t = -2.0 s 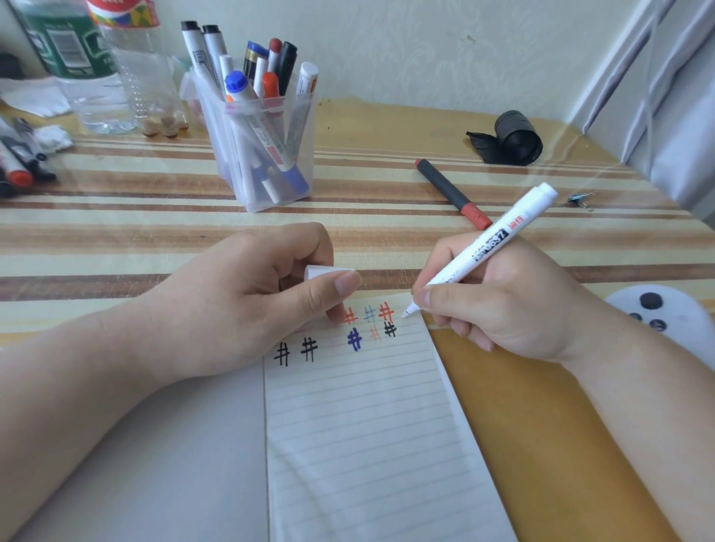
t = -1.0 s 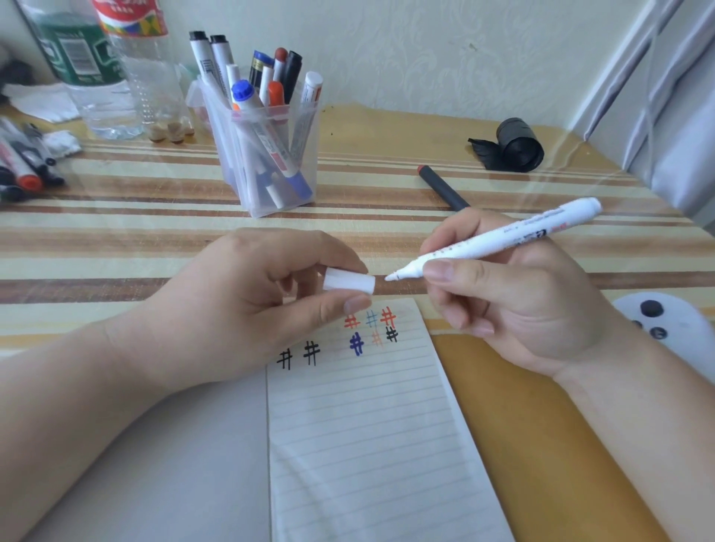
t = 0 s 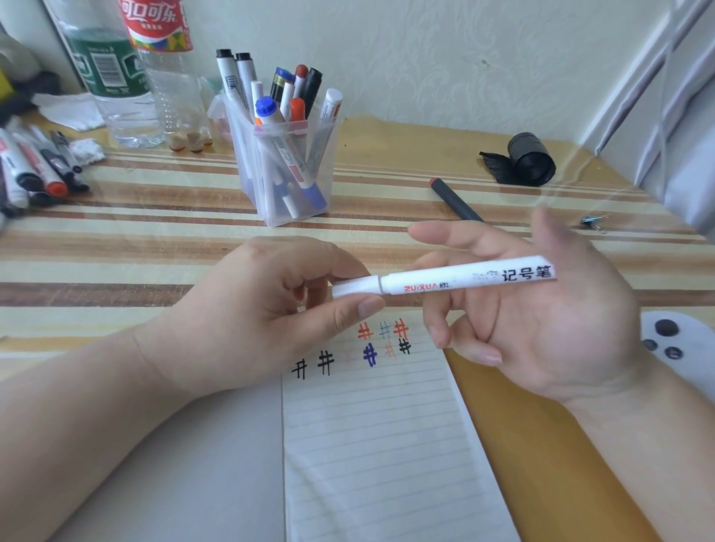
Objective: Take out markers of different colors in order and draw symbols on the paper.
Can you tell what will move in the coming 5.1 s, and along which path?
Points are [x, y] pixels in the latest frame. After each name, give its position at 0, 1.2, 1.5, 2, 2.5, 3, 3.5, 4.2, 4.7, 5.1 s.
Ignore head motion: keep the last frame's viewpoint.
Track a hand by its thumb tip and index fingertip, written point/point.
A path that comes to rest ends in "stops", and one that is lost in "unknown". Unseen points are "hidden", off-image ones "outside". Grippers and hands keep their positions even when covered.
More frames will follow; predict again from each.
white marker: [469, 275] [466, 269] [556, 234] [508, 267] [489, 277] [496, 270] [495, 272] [510, 261] [459, 281] [436, 266]
white marker cap: [356, 287] [358, 290] hidden hidden hidden hidden hidden [348, 296] [349, 301] [336, 275]
left hand: [376, 295]/[371, 288] [394, 296]/[375, 296] [357, 250]/[329, 297] [374, 261]/[361, 305] [376, 276]/[367, 306] [362, 276]/[358, 308] [361, 282]/[359, 310] [383, 313]/[369, 307] [389, 306]/[384, 307] [375, 272]/[363, 281]
right hand: [521, 218]/[407, 239] [450, 221]/[455, 299] [520, 203]/[499, 248] [446, 315]/[450, 317] [425, 323]/[431, 328] [436, 316]/[445, 325] [425, 320]/[445, 324] [447, 294]/[441, 275] [415, 298]/[414, 283] [470, 245]/[458, 258]

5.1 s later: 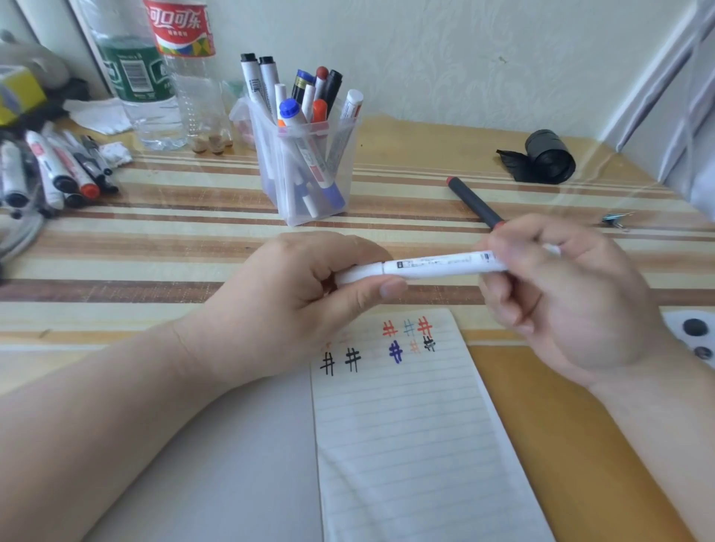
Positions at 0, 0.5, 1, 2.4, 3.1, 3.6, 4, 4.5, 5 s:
white marker: [458, 264] [423, 264] [460, 120] [329, 106] stops
white marker cap: [360, 273] [351, 251] [362, 183] hidden hidden hidden hidden hidden hidden
black marker with red end: [476, 203] [476, 203] [476, 203] [478, 198] [466, 231] [482, 241] [583, 208] [513, 240] [410, 311]
red marker cap: [499, 225] [499, 225] hidden hidden [370, 271] [380, 258] [350, 224] [362, 242] [359, 233]
left hand: [398, 269]/[385, 279] [349, 205]/[339, 250] [267, 156]/[278, 192] [341, 222]/[305, 268] [395, 273]/[368, 275] [391, 245]/[370, 285] [340, 191]/[323, 263] [352, 216]/[351, 274] [351, 201]/[348, 264]
right hand: [494, 243]/[481, 256] [440, 253]/[449, 284] [493, 109]/[467, 110] [491, 218]/[496, 220] [402, 224]/[419, 248] [416, 233]/[411, 270] [518, 202]/[531, 235] [452, 252]/[444, 269] [346, 367]/[345, 353]

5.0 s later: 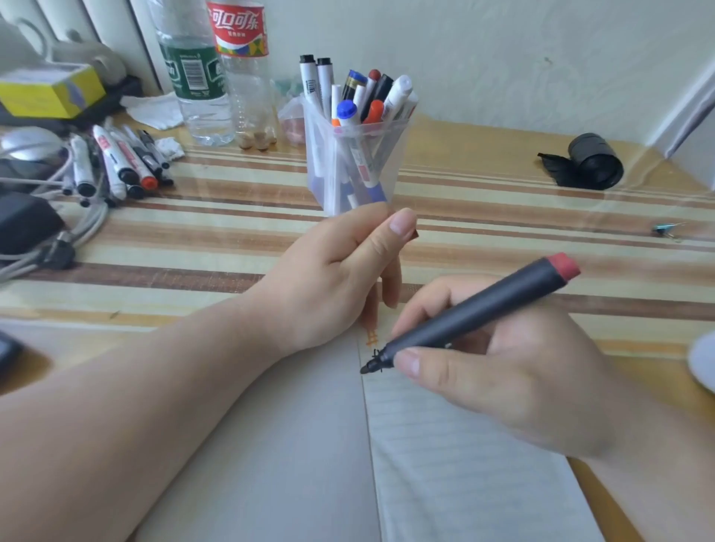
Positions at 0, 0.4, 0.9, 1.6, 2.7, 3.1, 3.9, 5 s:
black marker with red end: [473, 313] [459, 305] [454, 308] [462, 306] [495, 279] [595, 235] [562, 240] [523, 257]
red marker cap: [413, 234] [411, 238] [417, 243] [406, 235] [412, 235] [418, 247] [425, 255] [419, 253]
left hand: [415, 202]/[409, 264] [413, 204]/[410, 271] [416, 210]/[402, 280] [406, 199]/[401, 271] [408, 213]/[400, 259] [421, 260]/[414, 252] [428, 262]/[434, 247] [412, 226]/[414, 260]
right hand: [407, 364]/[406, 350] [403, 349]/[408, 355] [390, 345]/[407, 355] [404, 349]/[418, 356] [435, 318]/[440, 329] [525, 233]/[525, 228] [502, 239]/[492, 248] [467, 262]/[450, 237]

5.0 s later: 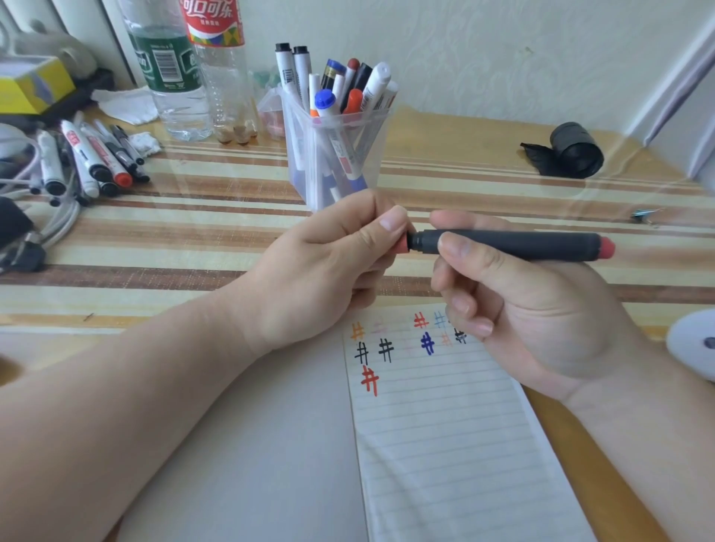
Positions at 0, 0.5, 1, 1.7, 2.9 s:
black marker with red end: [503, 245] [473, 233] [432, 278] [444, 266] [354, 65]
red marker cap: [401, 244] [369, 236] [360, 251] [367, 244] hidden
left hand: [393, 216]/[396, 251] [408, 228]/[390, 247] [368, 187]/[364, 248] [370, 174]/[365, 241] [300, 156]/[290, 134]
right hand: [447, 251]/[431, 226] [526, 185]/[481, 215] [428, 275]/[419, 271] [449, 260]/[494, 286] [369, 34]/outside

